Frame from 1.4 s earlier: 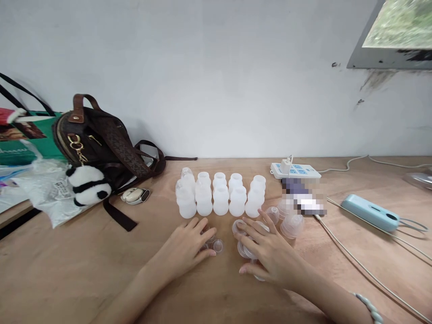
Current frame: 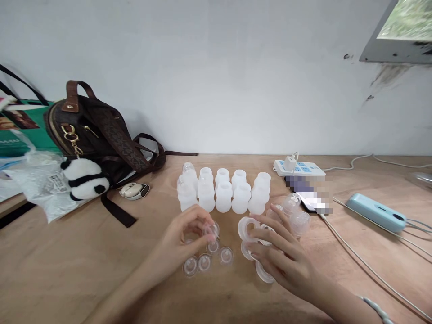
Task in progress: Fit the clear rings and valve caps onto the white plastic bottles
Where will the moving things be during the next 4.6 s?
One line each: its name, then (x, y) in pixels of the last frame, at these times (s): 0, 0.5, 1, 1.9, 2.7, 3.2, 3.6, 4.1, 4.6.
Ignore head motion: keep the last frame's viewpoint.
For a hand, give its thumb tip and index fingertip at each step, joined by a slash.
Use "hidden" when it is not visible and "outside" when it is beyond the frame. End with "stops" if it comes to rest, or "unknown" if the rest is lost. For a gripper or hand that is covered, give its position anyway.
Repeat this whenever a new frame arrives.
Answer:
clear silicone nipple valve: (211, 233) (228, 254) (232, 249) (242, 271) (240, 271) (237, 277) (238, 281) (265, 268) (272, 257)
clear plastic screw ring: (248, 229) (243, 265) (239, 251) (239, 271) (234, 271) (229, 275) (225, 276) (253, 267) (259, 254)
left hand: (215, 232)/(214, 231) (241, 262)/(234, 258) (239, 258)/(241, 248) (255, 305)/(244, 254) (245, 289)/(237, 260) (240, 305)/(234, 264) (235, 305)/(229, 267) (269, 306)/(251, 239) (211, 178)/(211, 170)
right hand: (262, 248)/(248, 252) (255, 279)/(245, 295) (256, 268)/(248, 280) (263, 270)/(251, 281) (257, 264)/(248, 271) (249, 275)/(255, 292) (250, 279)/(258, 297) (254, 275)/(247, 255) (259, 259)/(255, 239)

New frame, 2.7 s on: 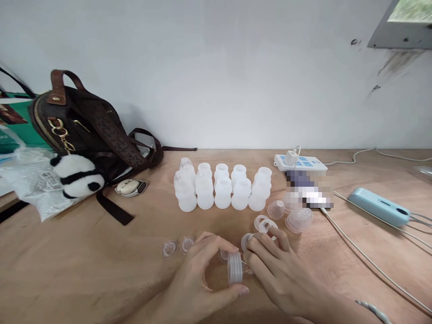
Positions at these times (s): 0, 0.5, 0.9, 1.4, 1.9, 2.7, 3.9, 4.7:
white plastic bottle: (205, 170) (205, 170) (205, 170) (205, 170) (204, 168) (231, 222) (219, 258) (226, 252)
clear silicone nipple valve: (240, 269) (237, 276) (238, 280) (266, 267) (274, 256) (275, 253) (262, 254) (264, 246)
clear plastic screw ring: (234, 269) (229, 273) (225, 275) (254, 266) (260, 251) (261, 248) (250, 251) (250, 247)
left hand: (245, 287)/(237, 258) (241, 305)/(234, 263) (235, 305)/(229, 265) (271, 307)/(252, 237) (209, 174)/(209, 165) (228, 217)/(236, 216) (236, 268)/(230, 247) (240, 272)/(235, 237)
right hand: (258, 262)/(249, 269) (249, 274)/(256, 291) (251, 278)/(259, 296) (255, 274)/(247, 254) (260, 258)/(256, 237) (263, 258)/(259, 235) (266, 258)/(250, 255) (274, 299)/(257, 218)

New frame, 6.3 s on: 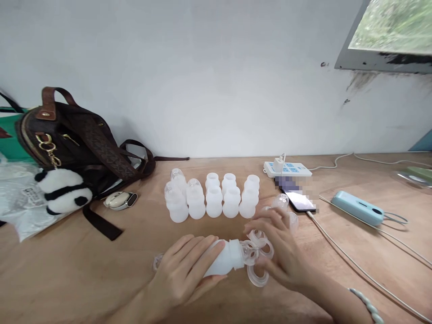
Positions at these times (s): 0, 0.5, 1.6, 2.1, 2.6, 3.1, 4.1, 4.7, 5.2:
white plastic bottle: (217, 258) (212, 257) (214, 277) (216, 281) (206, 250) (188, 227) (184, 233) (192, 207) (191, 207)
clear silicone nipple valve: (250, 252) (244, 253) (254, 272) (258, 279) (238, 234) (190, 200) (186, 213) (193, 189) (192, 191)
clear plastic screw ring: (237, 254) (233, 252) (240, 272) (244, 278) (229, 237) (190, 209) (187, 220) (194, 196) (192, 198)
clear dome cap: (265, 216) (265, 215) (259, 273) (262, 278) (240, 232) (191, 200) (187, 211) (194, 188) (192, 191)
left hand: (221, 270)/(222, 246) (218, 264)/(220, 243) (229, 291)/(230, 260) (238, 303)/(235, 256) (216, 252)/(216, 226) (200, 227)/(194, 211) (190, 252)/(198, 246) (201, 228)/(200, 228) (172, 264)/(175, 237)
right hand: (254, 249)/(248, 236) (273, 212)/(270, 216) (237, 296)/(232, 258) (242, 290)/(238, 261) (250, 269)/(249, 223) (258, 242)/(250, 228) (275, 248)/(266, 249) (258, 223)/(254, 229) (256, 259)/(252, 251)

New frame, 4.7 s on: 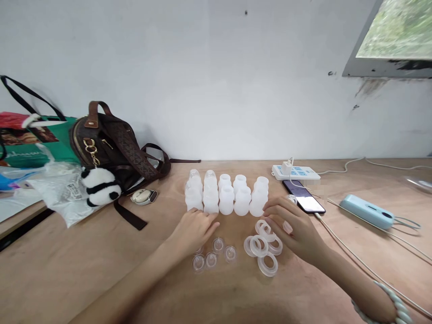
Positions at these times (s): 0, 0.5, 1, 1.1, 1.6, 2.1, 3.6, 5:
clear silicone nipple valve: hidden (182, 248) (209, 229) (227, 229) (237, 228) (238, 219) (258, 244) (238, 213)
clear plastic screw ring: (259, 246) (259, 245) (257, 228) (256, 223) (247, 231) (239, 222) (244, 250) (236, 216)
left hand: (216, 222)/(215, 223) (193, 250)/(193, 229) (212, 239)/(210, 232) (236, 241)/(228, 230) (255, 251)/(244, 230) (250, 230)/(243, 222) (251, 269)/(237, 243) (271, 289)/(268, 307)
right hand: (269, 217)/(265, 222) (267, 251)/(263, 244) (265, 236)/(262, 232) (266, 232)/(264, 229) (254, 237)/(258, 234) (245, 225)/(250, 225) (271, 248)/(291, 267) (235, 226)/(235, 217)

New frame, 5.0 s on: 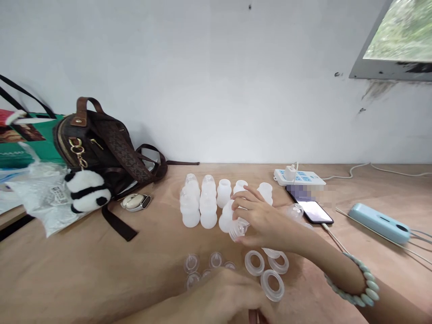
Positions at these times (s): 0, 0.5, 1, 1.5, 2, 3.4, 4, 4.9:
white plastic bottle: (227, 218) (233, 223) (227, 219) (224, 227) (226, 225) (222, 219) stops
clear silicone nipple valve: (240, 229) (271, 215) (266, 205) (264, 212) (268, 210) (247, 206) (268, 213) (256, 212)
clear plastic screw ring: (237, 229) (262, 214) (256, 208) (254, 214) (258, 213) (242, 210) (255, 217) (247, 214)
left hand: outside (246, 243)/(227, 214) (219, 211)/(224, 216) (215, 214)/(227, 229) (228, 228)/(222, 216) (214, 206)/(225, 214) (223, 222)/(215, 214) (226, 222)/(218, 213)
right hand: (236, 240)/(236, 229) (266, 223)/(255, 203) (259, 214)/(250, 199) (262, 215)/(245, 212) (255, 206)/(263, 217) (251, 227)/(238, 191) (247, 229)/(251, 212) (296, 187)/(299, 186)

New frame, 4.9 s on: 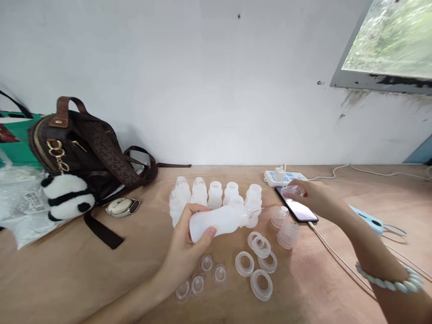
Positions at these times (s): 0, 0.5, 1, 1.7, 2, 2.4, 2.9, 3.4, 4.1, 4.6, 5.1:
white plastic bottle: (213, 223) (220, 233) (222, 235) (229, 235) (229, 239) (225, 228) (218, 213) stops
clear silicone nipple valve: (246, 214) (259, 225) (262, 230) (253, 219) (233, 220) (227, 216) (218, 199) stops
clear plastic screw ring: (237, 216) (247, 227) (249, 231) (245, 225) (232, 228) (226, 223) (218, 206) stops
clear dome cap: (292, 192) (262, 225) (262, 230) (253, 219) (233, 220) (227, 216) (218, 198) stops
clear silicone nipple valve: (207, 264) (207, 264) hidden hidden hidden hidden hidden (207, 263) (219, 240) (228, 243) (231, 241)
clear plastic screw ring: (244, 264) (244, 264) (244, 264) (244, 264) (244, 264) (244, 264) (244, 264) (244, 263) (232, 248) (229, 243) (229, 239)
left hand: (216, 225)/(208, 216) (222, 236)/(214, 226) (219, 235)/(215, 227) (230, 256)/(228, 233) (215, 241)/(219, 248) (216, 256)/(230, 254) (218, 246)/(223, 242) (201, 260)/(209, 264) (231, 250)/(225, 241) (236, 251)/(233, 240) (234, 252)/(234, 228)
right hand: (283, 188)/(287, 187) (251, 238)/(243, 216) (242, 241)/(243, 208) (240, 238)/(251, 207) (233, 237)/(235, 216) (233, 235)/(234, 228) (232, 247)/(223, 244) (239, 273)/(240, 257) (233, 262)/(229, 243) (230, 253)/(229, 237) (237, 239)/(243, 254)

